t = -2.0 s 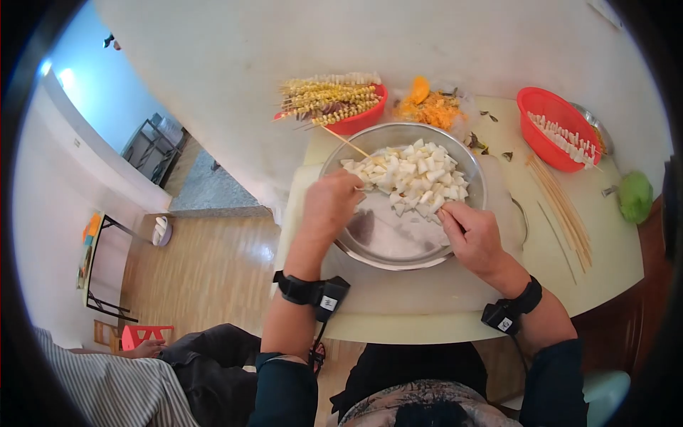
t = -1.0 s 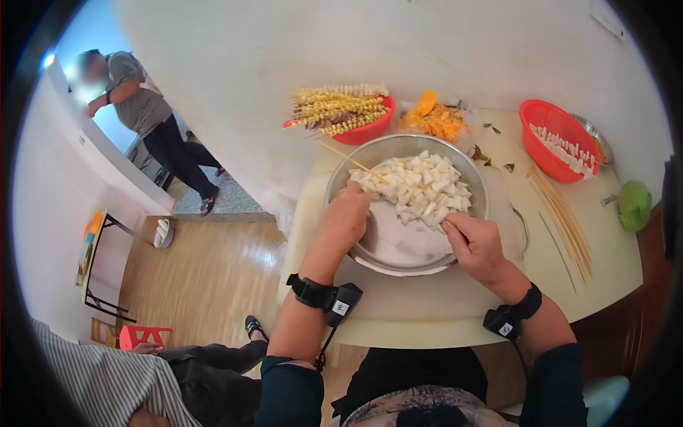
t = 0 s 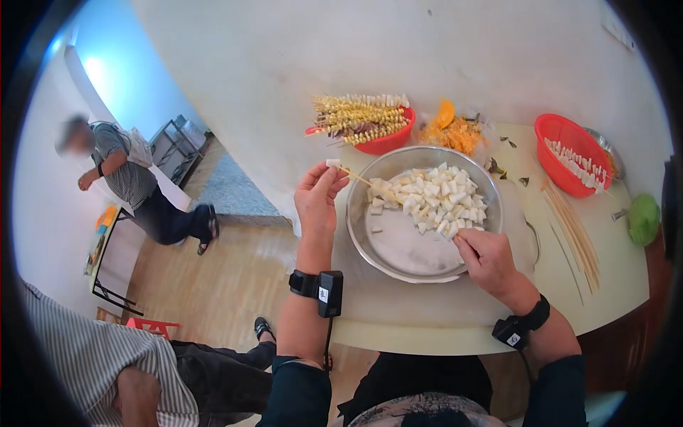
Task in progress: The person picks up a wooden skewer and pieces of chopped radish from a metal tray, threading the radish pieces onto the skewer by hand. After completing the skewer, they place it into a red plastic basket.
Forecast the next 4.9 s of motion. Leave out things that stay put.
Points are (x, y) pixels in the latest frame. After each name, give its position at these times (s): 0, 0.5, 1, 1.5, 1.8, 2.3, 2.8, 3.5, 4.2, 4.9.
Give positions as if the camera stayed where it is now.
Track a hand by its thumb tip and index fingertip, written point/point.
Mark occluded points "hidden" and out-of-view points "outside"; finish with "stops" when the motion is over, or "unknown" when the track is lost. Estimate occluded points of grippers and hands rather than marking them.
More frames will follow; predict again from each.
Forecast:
wooden skewer with radish pieces: (399, 201) (399, 201) (433, 171) (434, 186) (440, 161) (376, 196) (405, 199) stops
left hand: (331, 169)/(327, 162) (331, 169)/(328, 163) (337, 170)/(334, 163) (340, 172)/(339, 167) (338, 172)/(337, 167) (340, 173)/(340, 168) (338, 173)/(338, 168) (337, 173)/(335, 168) stops
right hand: (457, 242)/(459, 239) (458, 243)/(461, 244) (485, 212)/(486, 213) (491, 218)/(492, 219) (494, 193)/(495, 191) (452, 219)/(456, 221) (472, 230)/(473, 231) (470, 231)/(469, 229) stops

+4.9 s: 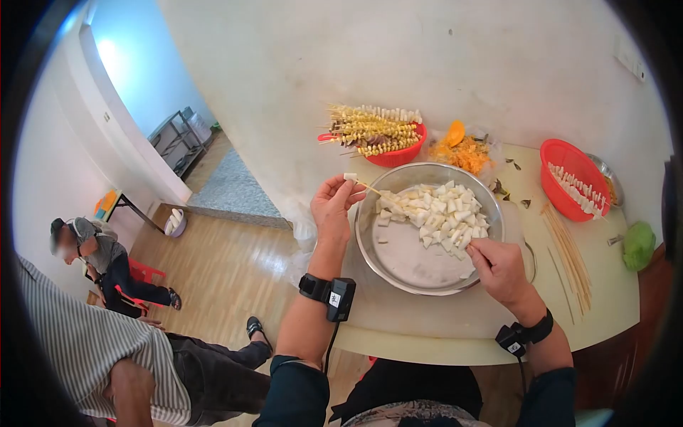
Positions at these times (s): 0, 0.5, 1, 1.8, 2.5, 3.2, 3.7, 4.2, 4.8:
wooden skewer with radish pieces: (414, 212) (412, 213) (409, 214) (408, 217) (406, 220) (424, 215) (424, 216) (444, 193) (444, 195)
white radish piece: (350, 177) (352, 177) (352, 178) (352, 177) (358, 176) (408, 202) (417, 210) (438, 187) (440, 189)
left hand: (348, 180)/(346, 176) (351, 181)/(349, 176) (350, 182)/(349, 175) (350, 181)/(349, 175) (357, 181)/(354, 173) (405, 206)/(405, 197) (415, 213)/(415, 207) (391, 203)/(395, 189) (406, 220)/(408, 207)
right hand: (472, 251)/(473, 251) (468, 253)/(473, 254) (466, 254)/(469, 254) (462, 261)/(468, 264) (457, 264)/(463, 268) (462, 258)/(467, 261) (461, 258)/(466, 262) (475, 236)/(476, 241) (476, 236)/(476, 240)

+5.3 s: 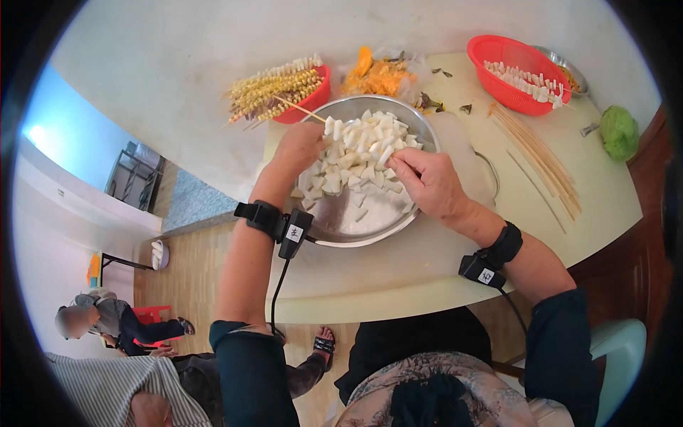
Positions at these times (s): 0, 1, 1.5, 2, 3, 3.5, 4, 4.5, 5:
wooden skewer with radish pieces: (337, 129) (316, 162) (313, 172) (312, 173) (315, 177) (317, 176) (328, 172) (326, 172) (331, 166)
white radish piece: hidden (252, 153) (250, 159) (250, 157) (254, 157) (256, 157) (304, 159) (307, 161) (305, 156)
left hand: (324, 142)/(321, 138) (251, 159)/(251, 150) (250, 162)/(248, 155) (251, 161)/(249, 154) (255, 161)/(252, 153) (257, 160)/(252, 150) (299, 165)/(298, 151) (306, 166)/(306, 158) (302, 165)/(299, 150)
right hand: (393, 165)/(398, 169) (384, 186)/(389, 187) (383, 193)/(385, 193) (381, 196)/(385, 196) (382, 199)/(388, 199) (382, 199)/(390, 200) (382, 198)/(390, 197) (381, 198)/(389, 197) (382, 193)/(392, 193)

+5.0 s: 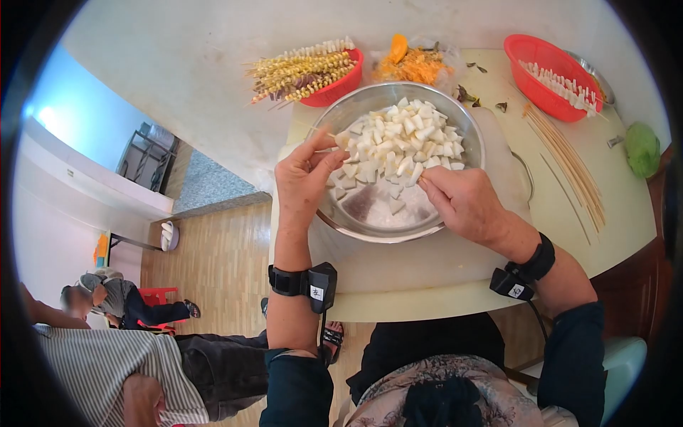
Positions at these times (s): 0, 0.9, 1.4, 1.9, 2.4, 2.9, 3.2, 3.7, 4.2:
wooden skewer with radish pieces: (370, 154) (355, 147) (343, 161) (343, 161) (346, 162) (348, 162) (349, 161) (355, 153) (352, 153)
white radish piece: (343, 140) (335, 140) (330, 157) (329, 157) (331, 157) (332, 157) (333, 156) (337, 146) (336, 147)
white radish piece: hidden (305, 143) (271, 142) (273, 141) (274, 141) (277, 139) (279, 138) (326, 140) (327, 140)
left hand: (337, 150)/(334, 134) (311, 147)/(312, 142) (271, 144)/(275, 134) (272, 143)/(275, 134) (273, 142)/(277, 134) (276, 143)/(277, 130) (279, 143)/(279, 129) (325, 146)/(324, 129) (322, 143)/(324, 128)

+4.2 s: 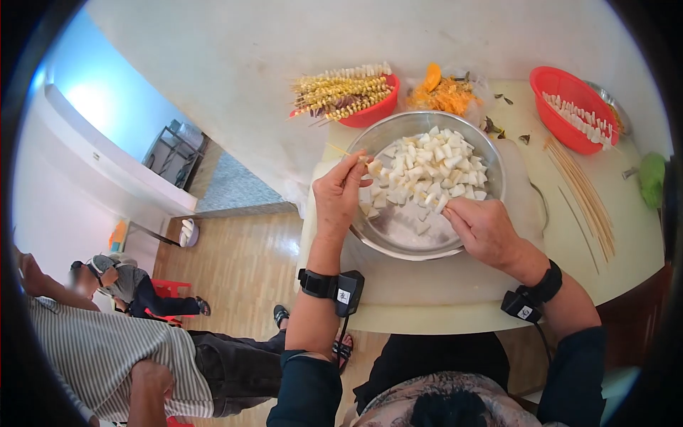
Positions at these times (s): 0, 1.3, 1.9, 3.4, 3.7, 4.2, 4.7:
wooden skewer with radish pieces: (388, 176) (402, 166) (400, 149) (400, 157) stops
white radish piece: (365, 161) (376, 155) (377, 140) (378, 147) stops
left hand: (360, 164)/(363, 150) (394, 196)/(397, 184) (320, 163)/(323, 153) (327, 149)/(332, 141) (337, 153)/(342, 146) (351, 157)/(355, 149) (375, 165)/(377, 161)
right hand: (447, 214)/(457, 217) (457, 201)/(461, 205) (459, 189)/(453, 196) (458, 193)/(455, 196) stops

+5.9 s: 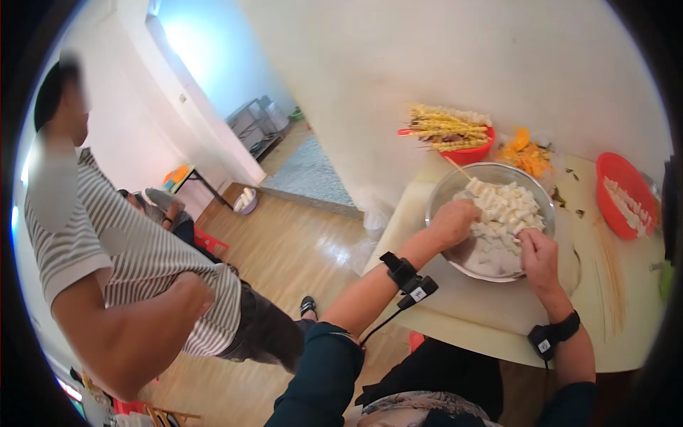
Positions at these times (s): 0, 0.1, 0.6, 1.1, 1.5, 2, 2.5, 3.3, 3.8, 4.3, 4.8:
wooden skewer with radish pieces: (486, 195) (485, 195) (488, 188) (484, 193) (475, 205) stops
white radish piece: hidden hidden (449, 174) (442, 177) (429, 172) stops
left hand: (471, 221)/(473, 222) (470, 215)/(474, 214) (448, 180)/(447, 168) (444, 182)/(441, 171) (432, 176)/(427, 165) stops

